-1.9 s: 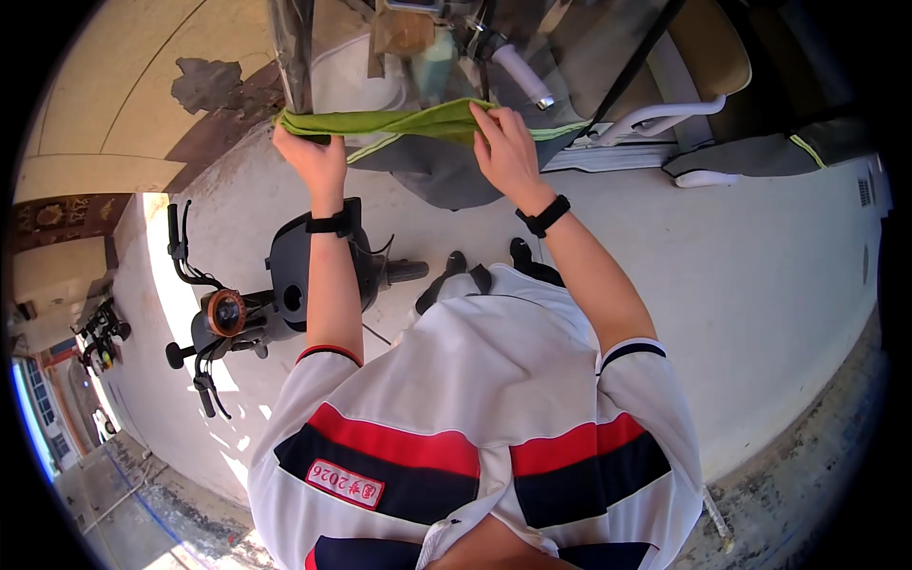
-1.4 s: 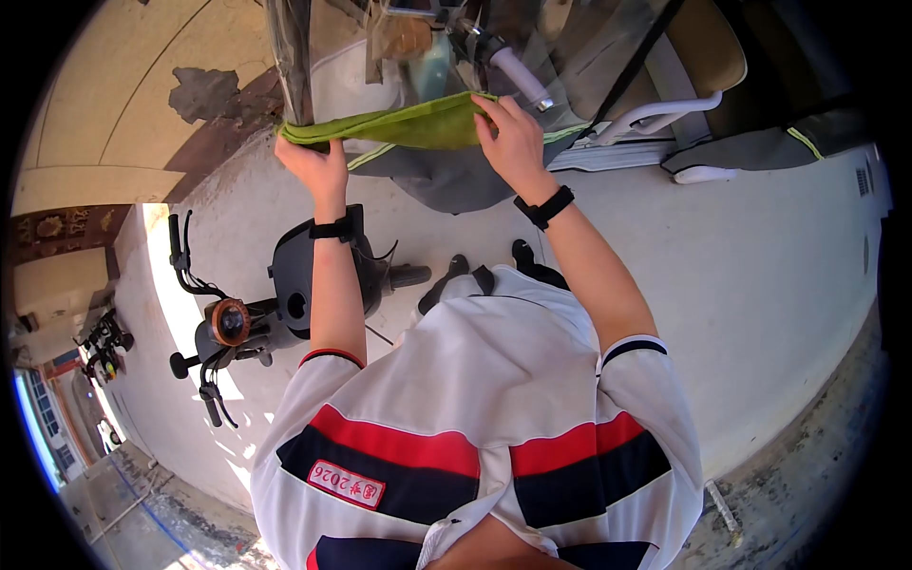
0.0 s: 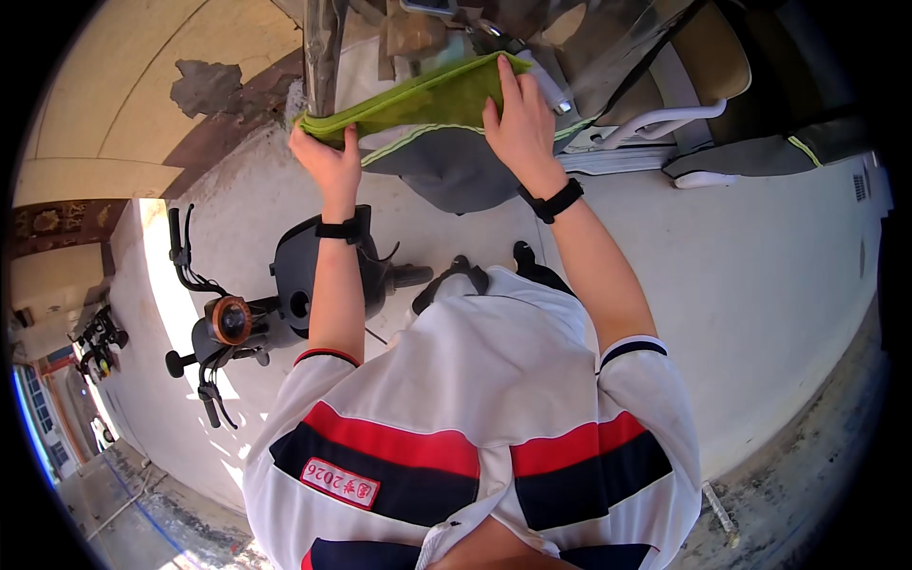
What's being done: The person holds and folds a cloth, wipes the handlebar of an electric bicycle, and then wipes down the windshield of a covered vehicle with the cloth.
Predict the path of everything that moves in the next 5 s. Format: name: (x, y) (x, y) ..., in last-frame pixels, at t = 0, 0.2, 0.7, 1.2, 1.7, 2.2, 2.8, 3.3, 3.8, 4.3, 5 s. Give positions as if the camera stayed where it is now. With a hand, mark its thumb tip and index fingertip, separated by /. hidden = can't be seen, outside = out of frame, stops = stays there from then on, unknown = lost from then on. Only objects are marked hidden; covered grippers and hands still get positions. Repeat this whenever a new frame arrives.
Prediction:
green cleaning cloth: (416, 101) (418, 107) (414, 103) (401, 117) (397, 93) (404, 97) (475, 119) (541, 130) (588, 106) (575, 116) (565, 133)
left hand: (351, 123)/(307, 115) (349, 123)/(307, 114) (343, 128)/(306, 116) (340, 118)/(303, 96) (359, 79)/(293, 51) (365, 86)/(306, 65) (403, 125)/(376, 91) (471, 129)/(471, 87) (512, 123)/(526, 91) (522, 127)/(525, 104) (519, 134)/(521, 111)
right hand: (491, 102)/(502, 59) (493, 112)/(501, 66) (486, 102)/(491, 58) (485, 122)/(479, 104) (487, 123)/(481, 100) (494, 119)/(490, 78) (551, 122)/(568, 78) (592, 130)/(619, 94) (623, 75)/(688, 64) (602, 75)/(606, 59) (586, 111)/(580, 102)

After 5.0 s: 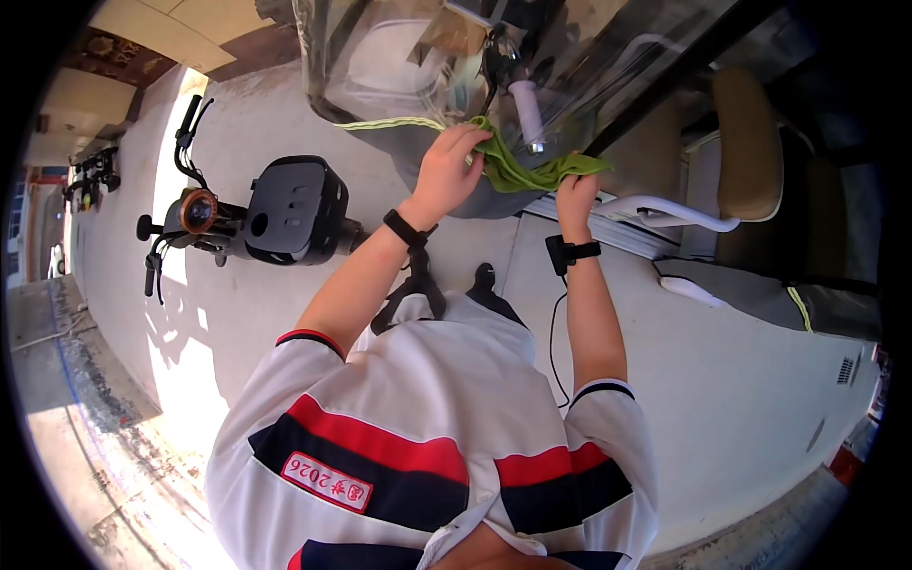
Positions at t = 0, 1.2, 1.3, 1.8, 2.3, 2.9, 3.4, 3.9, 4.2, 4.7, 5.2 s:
green cleaning cloth: (533, 174) (480, 152) (461, 138) (442, 135) (500, 158) (495, 143) (483, 145) (470, 155) (442, 156) (419, 147) (433, 143)
left hand: (479, 155)/(488, 134) (385, 103)/(388, 96) (359, 100)/(362, 92) (347, 102)/(348, 91) (470, 117)/(482, 97) (468, 142)/(483, 127) (460, 147)/(474, 132) (452, 146)/(463, 133) (403, 119)/(406, 108) (368, 116)/(371, 107) (392, 122)/(396, 109)
right hand: (572, 163)/(571, 153) (575, 144)/(588, 139) (557, 129)/(571, 120) (517, 145)/(527, 146) (560, 169)/(567, 170) (518, 142)/(519, 128) (499, 147)/(499, 126) (479, 162)/(495, 139) (465, 148)/(489, 122) (469, 132)/(482, 125) (471, 133)/(483, 127)

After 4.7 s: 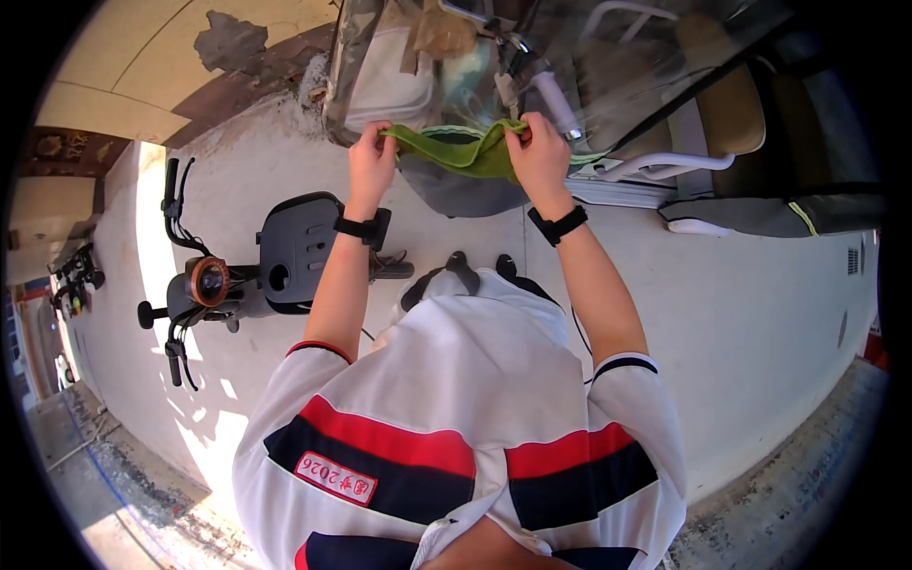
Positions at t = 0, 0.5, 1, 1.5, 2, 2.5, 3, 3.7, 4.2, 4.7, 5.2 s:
green cleaning cloth: (459, 155) (469, 149) (480, 150) (496, 148) (585, 147) (630, 124) (589, 136) (566, 148) (576, 160) (614, 147) (650, 111)
left hand: (390, 135)/(391, 125) (414, 136)/(414, 123) (442, 141)/(445, 128) (468, 136)/(475, 123) (524, 132)/(532, 114) (534, 120)/(537, 107) (528, 123)/(528, 110) (524, 123)/(523, 111) (526, 122)/(522, 112) (555, 98)/(552, 88) (558, 68)/(553, 52)
right hand: (509, 132)/(522, 123) (511, 132)/(522, 124) (512, 133)/(523, 125) (523, 134)/(531, 122) (654, 120)/(669, 121) (697, 106)/(714, 98) (623, 109)/(631, 102) (597, 152)/(604, 144) (606, 185)/(620, 155) (644, 146)/(663, 125) (707, 93)/(732, 97)

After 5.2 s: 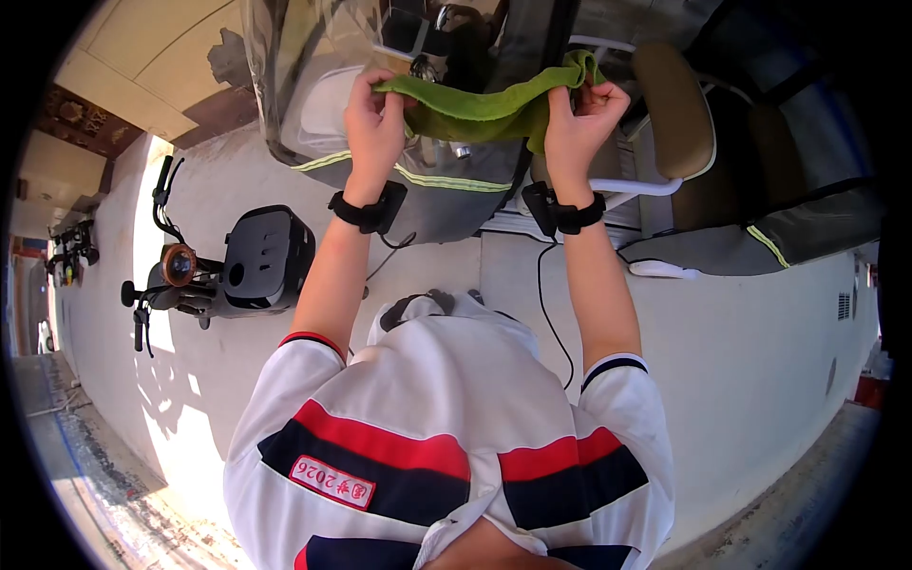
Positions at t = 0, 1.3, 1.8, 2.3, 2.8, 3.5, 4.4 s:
green cleaning cloth: (487, 110) (481, 60) (484, 87) (484, 108) (494, 106) (486, 83) (476, 91)
left hand: (397, 87)/(394, 75) (509, 116)/(497, 50) (505, 137)/(497, 79) (498, 152)/(493, 97) (470, 128)/(455, 75) (449, 109)/(433, 62) (486, 109)/(478, 56)
right hand: (554, 81)/(593, 80) (505, 69)/(492, 56) (511, 96)/(502, 89) (510, 117)/(503, 110) (535, 95)/(544, 80) (533, 57)/(525, 50) (518, 107)/(513, 105)

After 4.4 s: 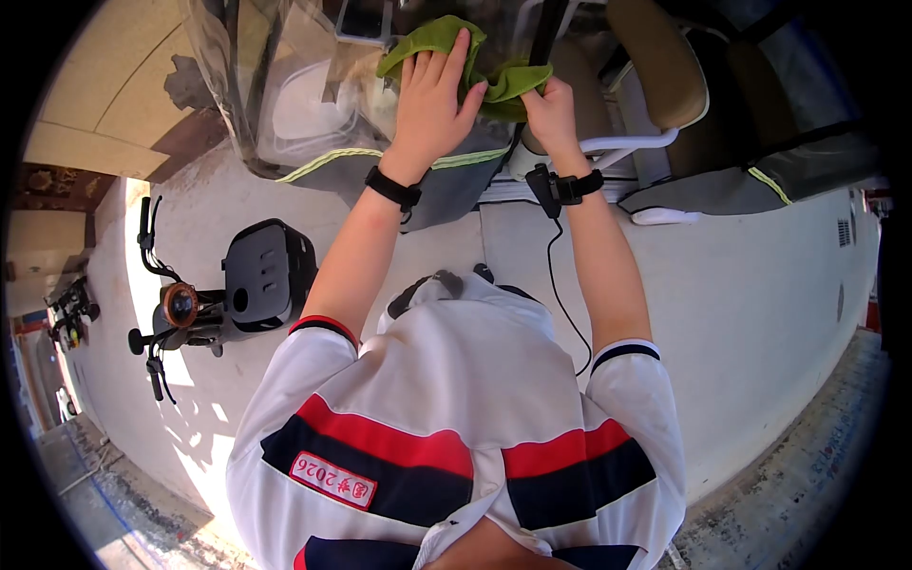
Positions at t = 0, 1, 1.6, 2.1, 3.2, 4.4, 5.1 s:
green cleaning cloth: (467, 67) (474, 141) (484, 151) (484, 89) (481, 126) (489, 169) (483, 115)
left hand: (483, 85)/(467, 30) (474, 164)/(477, 123) (473, 168)/(483, 138) (491, 130)/(488, 73) (500, 166)/(491, 114) (482, 203)/(488, 169) (489, 153)/(481, 91)
right hand: (513, 78)/(506, 76) (503, 140)/(500, 137) (503, 146)/(500, 138) (509, 96)/(493, 73) (497, 123)/(484, 117) (496, 168)/(484, 157) (521, 131)/(494, 113)

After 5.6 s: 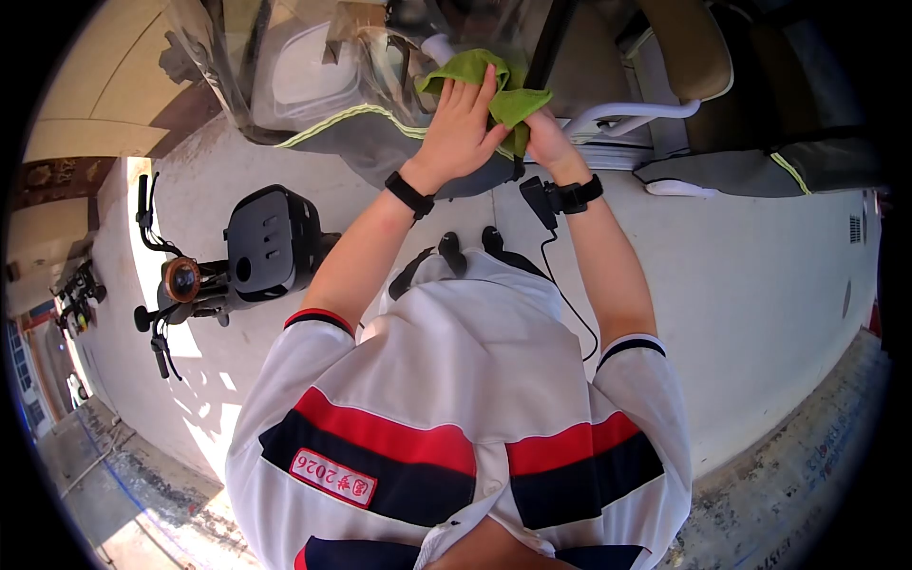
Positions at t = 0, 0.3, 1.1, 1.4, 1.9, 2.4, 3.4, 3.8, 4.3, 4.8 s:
green cleaning cloth: (490, 90) (491, 107) (497, 96) (489, 70) (489, 95) (489, 122) (518, 138) (521, 127) (524, 75) (517, 97)
left hand: (510, 127)/(489, 64) (505, 145)/(492, 88) (477, 127)/(470, 73) (478, 99)/(459, 36) (490, 130)/(483, 71) (488, 155)/(490, 104) (505, 166)/(510, 122) (508, 160)/(518, 115) (505, 111)/(495, 52) (509, 122)/(510, 74)
right hand: (508, 100)/(485, 89) (499, 112)/(486, 103) (524, 97)/(509, 80) (520, 85)/(499, 68) (504, 103)/(487, 86) (498, 127)/(486, 121) (525, 130)/(519, 119) (529, 122)/(523, 107) (546, 68)/(551, 53) (533, 89)/(538, 76)

